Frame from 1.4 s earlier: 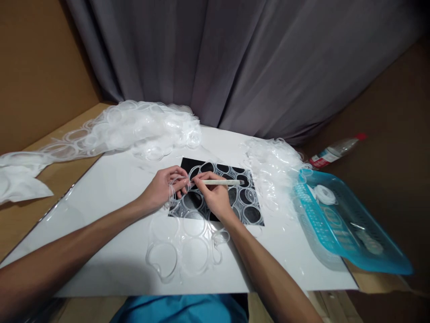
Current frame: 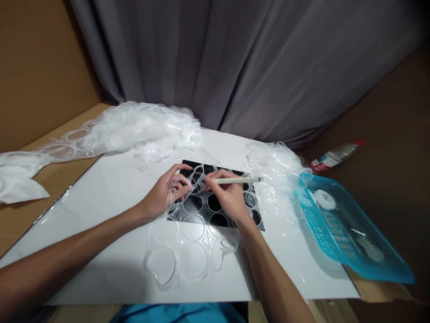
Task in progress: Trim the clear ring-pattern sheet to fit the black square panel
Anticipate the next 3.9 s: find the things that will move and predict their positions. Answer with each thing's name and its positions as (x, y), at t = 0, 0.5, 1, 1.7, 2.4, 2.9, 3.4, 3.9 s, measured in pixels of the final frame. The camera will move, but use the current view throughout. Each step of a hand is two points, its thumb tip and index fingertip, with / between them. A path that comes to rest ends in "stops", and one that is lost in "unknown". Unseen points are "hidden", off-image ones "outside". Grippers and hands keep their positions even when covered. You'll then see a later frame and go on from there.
slim white craft knife: (234, 180) (224, 186) (226, 168) (226, 172) (215, 176) (278, 172) (243, 177) (244, 163)
bunch of clear plastic rings: (171, 196) (169, 196) (166, 189) (184, 176) (193, 177) (189, 178) (190, 180) (182, 174)
left hand: (192, 187)/(192, 170) (190, 180)/(176, 191) (181, 173)/(178, 173) (206, 167)/(202, 171) (205, 172)/(200, 175) (203, 164)/(200, 172) (208, 171)/(212, 160) (197, 159)/(200, 165)
right hand: (207, 177)/(209, 184) (195, 186)/(199, 192) (204, 167)/(206, 174) (209, 168)/(208, 174) (210, 168)/(207, 172) (269, 159)/(264, 165) (216, 169)/(213, 175) (224, 163)/(225, 170)

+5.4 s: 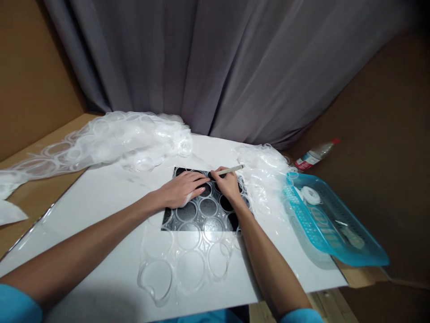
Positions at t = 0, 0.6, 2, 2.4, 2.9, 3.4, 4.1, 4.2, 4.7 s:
slim white craft knife: (228, 170) (227, 171) (254, 169) (295, 179) (243, 171) (235, 171) (233, 173) stops
bunch of clear plastic rings: (189, 197) (189, 198) (192, 196) (191, 198) (190, 198) (196, 201) stops
right hand: (213, 170)/(214, 177) (212, 171)/(212, 177) (249, 164)/(246, 170) (276, 162)/(277, 170) (226, 171)/(227, 174) (219, 173)/(219, 175) (216, 173)/(217, 176) (215, 174)/(216, 178) (219, 171)/(218, 175)

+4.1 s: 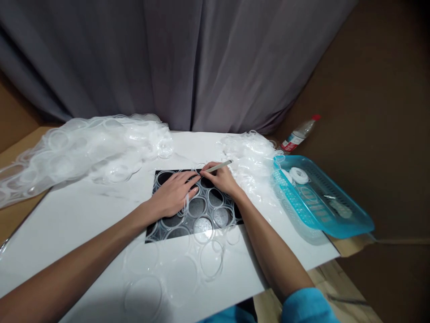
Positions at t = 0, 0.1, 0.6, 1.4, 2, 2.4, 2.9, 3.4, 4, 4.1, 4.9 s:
slim white craft knife: (218, 167) (215, 169) (215, 168) (220, 165) (218, 168) (216, 171) (210, 177) (223, 168) (221, 168) (221, 167) (221, 177)

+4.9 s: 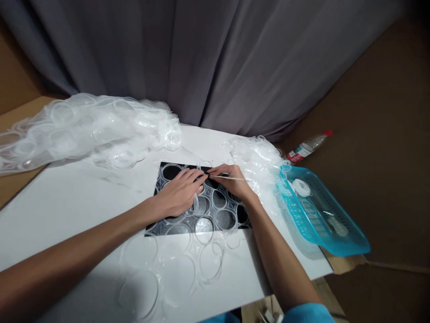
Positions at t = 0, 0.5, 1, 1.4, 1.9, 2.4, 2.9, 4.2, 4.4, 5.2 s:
slim white craft knife: (227, 178) (224, 183) (246, 146) (252, 163) (252, 160) (241, 169) (240, 178) (271, 182) (264, 171) (245, 190)
clear ring-pattern sheet: (188, 231) (188, 232) (188, 231) (187, 231) (191, 231) (196, 228) (198, 228) (196, 224) (196, 221) (200, 226)
bunch of clear plastic rings: (194, 204) (194, 204) (195, 205) (191, 198) (188, 192) (212, 202) (214, 203) (214, 194) (210, 188) (218, 220)
left hand: (201, 187)/(210, 176) (197, 187)/(208, 177) (196, 188)/(208, 177) (202, 179)/(209, 161) (204, 173)/(204, 181) (226, 187)/(224, 177) (227, 185)/(226, 177) (226, 177)/(229, 175) (223, 171)/(228, 172) (227, 202)/(231, 198)
right hand: (211, 174)/(209, 175) (211, 176)/(206, 178) (236, 140)/(232, 142) (224, 162)/(223, 163) (229, 162)/(229, 166) (225, 170)/(224, 170) (223, 172)/(222, 175) (238, 187)/(240, 189) (238, 174)/(240, 178) (229, 184)/(228, 188)

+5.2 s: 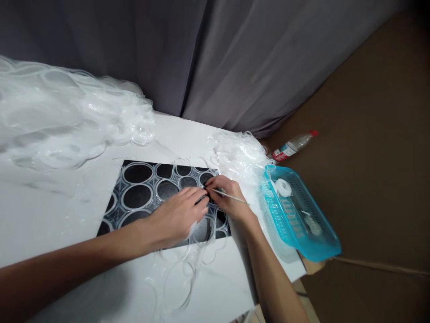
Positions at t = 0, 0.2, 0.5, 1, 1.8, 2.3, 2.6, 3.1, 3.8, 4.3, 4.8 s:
slim white craft knife: (226, 195) (219, 202) (233, 178) (297, 167) (260, 218) (265, 224) (256, 204) (219, 187) (199, 193) (198, 196) (193, 220)
clear ring-pattern sheet: (169, 240) (169, 242) (170, 244) (169, 244) (166, 247) (165, 250) (164, 250) (169, 227) (166, 245) (165, 246) (159, 250)
bunch of clear plastic rings: (192, 231) (193, 230) (194, 230) (191, 231) (177, 229) (174, 233) (170, 225) (164, 302) (135, 285) (139, 286) (138, 282)
left hand: (205, 210)/(210, 204) (206, 208)/(208, 205) (206, 209)/(209, 203) (207, 208)/(212, 200) (198, 210)/(205, 196) (199, 213)/(209, 198) (194, 199)/(197, 196) (206, 273)/(181, 288) (169, 239)/(177, 218) (169, 236)/(170, 217) (166, 232)/(167, 221)
right hand: (208, 188)/(207, 193) (209, 189)/(204, 191) (224, 166)/(220, 168) (259, 156)/(259, 163) (213, 223)/(216, 227) (213, 218)/(212, 218) (219, 201)/(219, 204) (191, 192)/(194, 192) (170, 200)/(171, 201) (170, 202)/(174, 203) (173, 205)/(166, 208)

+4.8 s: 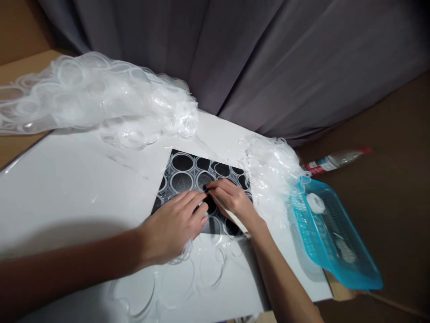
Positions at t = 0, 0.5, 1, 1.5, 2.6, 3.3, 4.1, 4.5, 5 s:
slim white craft knife: (230, 214) (283, 155) (266, 212) (211, 191) (237, 163) (187, 233) (187, 189) (187, 214) (172, 144)
clear ring-pattern sheet: (199, 231) (196, 232) (186, 237) (190, 232) (184, 231) (153, 245) (177, 233) stops
bunch of clear plastic rings: (183, 253) (183, 250) (175, 222) (142, 239) (151, 245) (114, 228) (129, 269) (130, 267) (132, 266)
left hand: (206, 217)/(205, 209) (209, 219)/(207, 211) (198, 193)/(201, 188) (170, 214)/(180, 197) (153, 219)/(177, 199) (139, 190)/(138, 209) (163, 230)/(174, 215) (162, 230)/(166, 226) (162, 230)/(175, 217)
right hand: (211, 195)/(206, 197) (251, 143)/(250, 148) (214, 225)/(223, 232) (185, 194)/(188, 197) (210, 155)/(209, 161) (132, 247)/(135, 254) (160, 192)/(160, 198) (162, 193)/(166, 203) (148, 133)/(145, 141)

